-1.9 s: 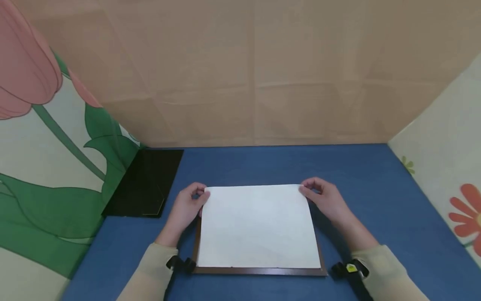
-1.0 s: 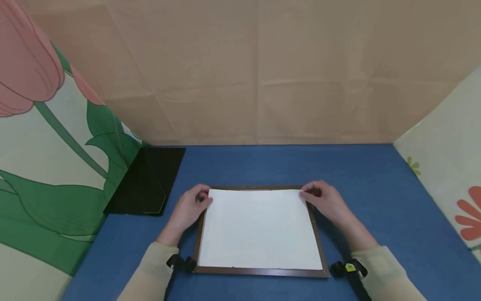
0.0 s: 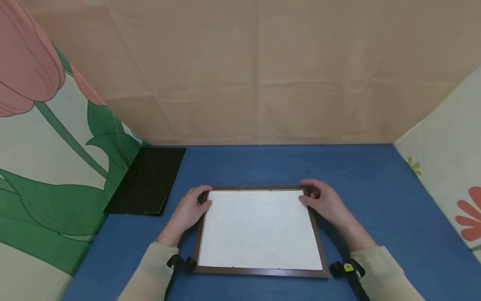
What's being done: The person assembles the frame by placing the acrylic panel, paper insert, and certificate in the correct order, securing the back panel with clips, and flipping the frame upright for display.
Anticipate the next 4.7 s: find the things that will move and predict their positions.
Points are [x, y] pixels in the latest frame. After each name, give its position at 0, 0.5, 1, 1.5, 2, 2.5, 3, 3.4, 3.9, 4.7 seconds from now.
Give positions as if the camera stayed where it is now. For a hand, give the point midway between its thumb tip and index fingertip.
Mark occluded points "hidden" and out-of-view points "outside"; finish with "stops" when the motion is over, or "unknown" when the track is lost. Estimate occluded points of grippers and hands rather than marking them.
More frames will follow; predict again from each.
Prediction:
white paper sheet: [258, 228] [258, 228] [264, 217] [266, 207] stops
brown wooden picture frame: [259, 230] [258, 229] [265, 219] [266, 208] stops
left hand: [221, 196] [219, 199] [225, 190] [230, 181] [231, 181] [233, 188] [233, 193] [232, 192] [231, 190] [224, 186]

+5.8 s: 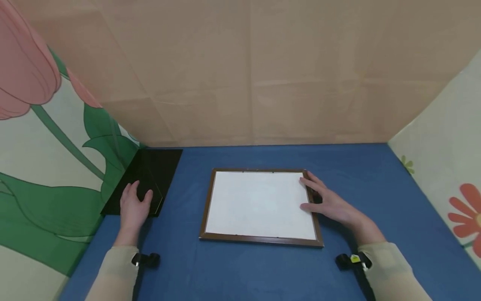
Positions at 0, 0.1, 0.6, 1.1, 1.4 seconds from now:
left hand: [152, 187] [149, 188] [154, 190] [162, 192] [165, 193]

